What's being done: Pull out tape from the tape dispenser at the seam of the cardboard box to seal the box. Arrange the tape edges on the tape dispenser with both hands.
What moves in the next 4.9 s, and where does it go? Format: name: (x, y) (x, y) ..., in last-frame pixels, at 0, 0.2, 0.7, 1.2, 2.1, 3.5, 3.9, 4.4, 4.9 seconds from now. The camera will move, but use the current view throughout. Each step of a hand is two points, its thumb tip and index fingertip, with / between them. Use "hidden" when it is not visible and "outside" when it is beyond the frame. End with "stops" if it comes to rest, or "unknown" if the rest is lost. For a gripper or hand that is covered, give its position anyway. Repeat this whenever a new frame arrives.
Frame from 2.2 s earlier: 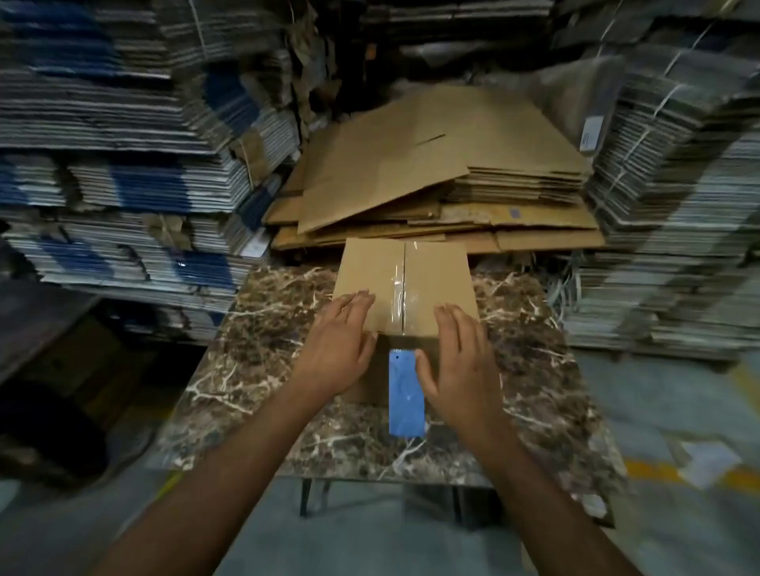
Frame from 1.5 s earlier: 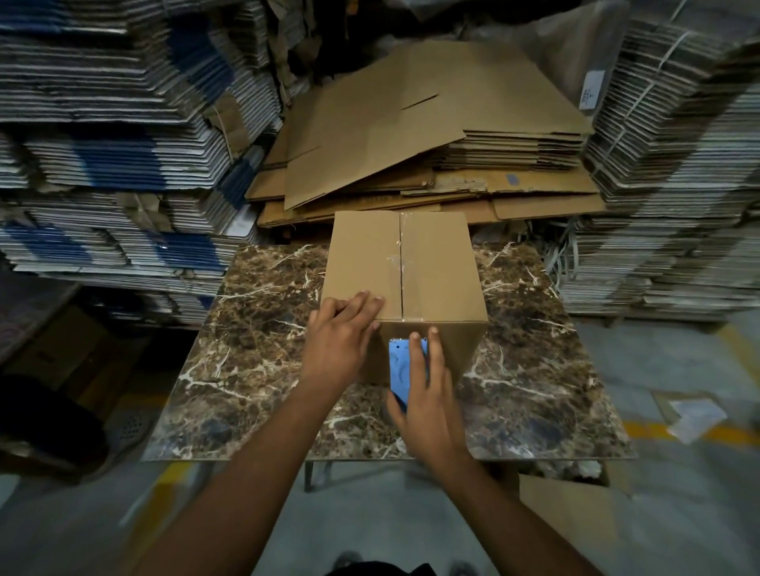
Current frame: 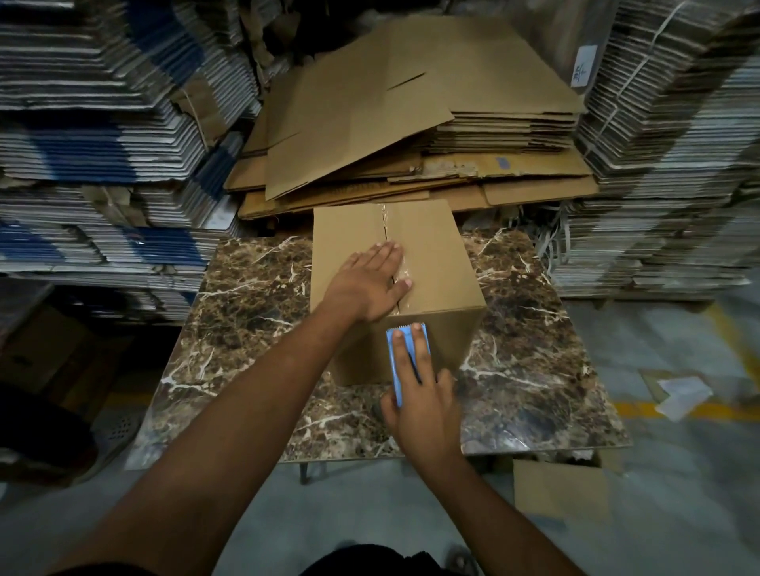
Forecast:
blue tape dispenser with clear tape roll: (407, 361) (411, 362) (408, 366) (402, 381) (408, 387) (387, 241) (394, 249) (396, 258) (395, 257)
left hand: (407, 277)/(398, 244) (409, 273)/(397, 242) (409, 275)/(397, 242) (409, 276)/(397, 243) (382, 254)/(380, 230) (370, 280)/(372, 250) (380, 301)/(374, 255) (378, 303)/(381, 277) (387, 305)/(379, 280)
right hand: (392, 395)/(401, 331) (408, 394)/(404, 334) (397, 400)/(403, 335) (401, 374)/(413, 324) (408, 413)/(412, 352) (406, 285)/(401, 247) (427, 292)/(405, 261) (432, 302)/(419, 270) (412, 301)/(413, 282)

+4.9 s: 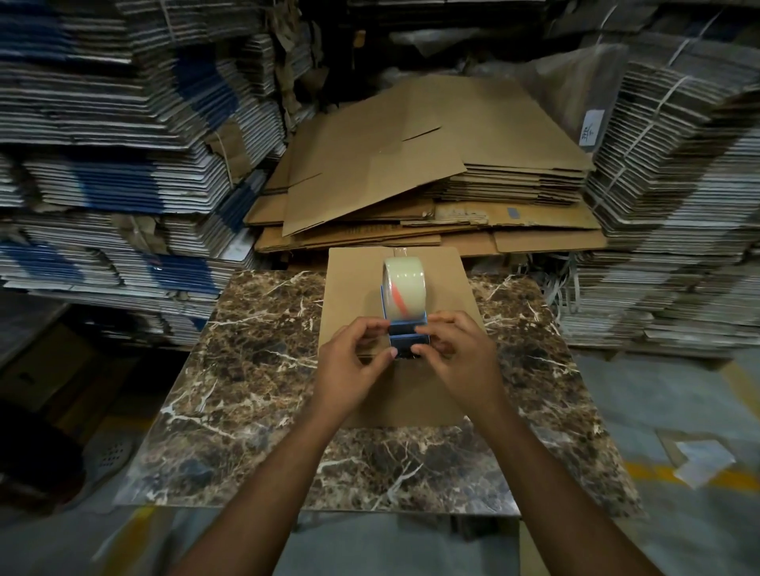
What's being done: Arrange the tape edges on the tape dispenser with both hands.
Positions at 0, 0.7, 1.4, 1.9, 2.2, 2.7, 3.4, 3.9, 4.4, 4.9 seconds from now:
left hand: (394, 350)/(388, 325) (397, 344)/(399, 337) (391, 349)/(395, 341) (398, 350)/(400, 342) (396, 357)/(398, 350) (398, 352)/(402, 343) (389, 354)/(393, 346) (386, 364)/(346, 310) (391, 363)/(393, 357) (395, 369)/(394, 365)
right hand: (419, 348)/(421, 329) (434, 346)/(428, 344) (418, 348)/(422, 349) (416, 346)/(420, 349) (422, 351)/(423, 354) (419, 352)/(416, 350) (422, 354)/(419, 353) (421, 354)/(419, 352) (423, 362)/(425, 345) (423, 366)/(424, 362)

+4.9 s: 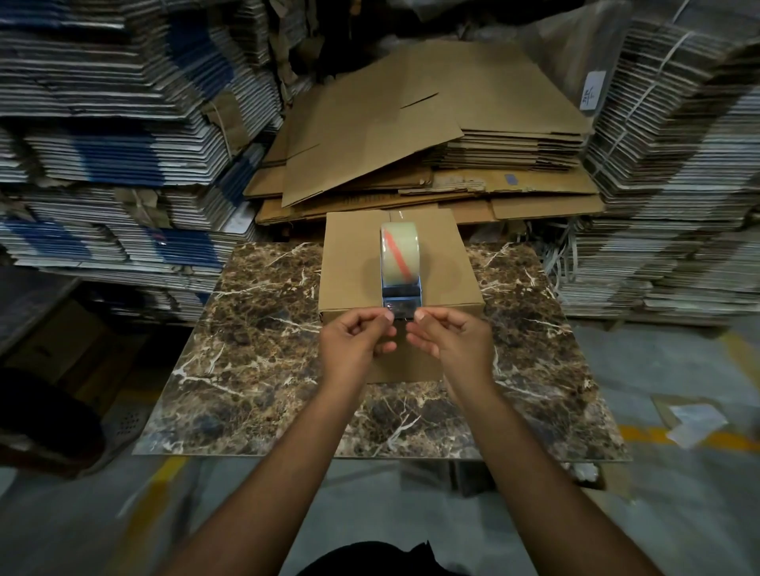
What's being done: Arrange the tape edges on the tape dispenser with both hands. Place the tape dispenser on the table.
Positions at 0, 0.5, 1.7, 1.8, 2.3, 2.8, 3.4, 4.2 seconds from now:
blue tape dispenser with clear tape roll: (400, 268) (401, 270) (402, 271) (402, 272) (403, 271) (404, 273) (327, 300) (257, 321)
left hand: (390, 319)/(389, 315) (394, 312)/(383, 312) (400, 320)/(380, 313) (403, 321)/(383, 313) (398, 327)/(381, 314) (364, 298)/(371, 286) (308, 339)/(306, 302) (250, 355)/(257, 329)
right hand: (417, 315)/(417, 312) (417, 320)/(420, 317) (414, 317)/(428, 314) (414, 317)/(428, 314) (421, 326)/(433, 304) (435, 292)/(439, 263) (339, 343)/(345, 276) (268, 360)/(272, 322)

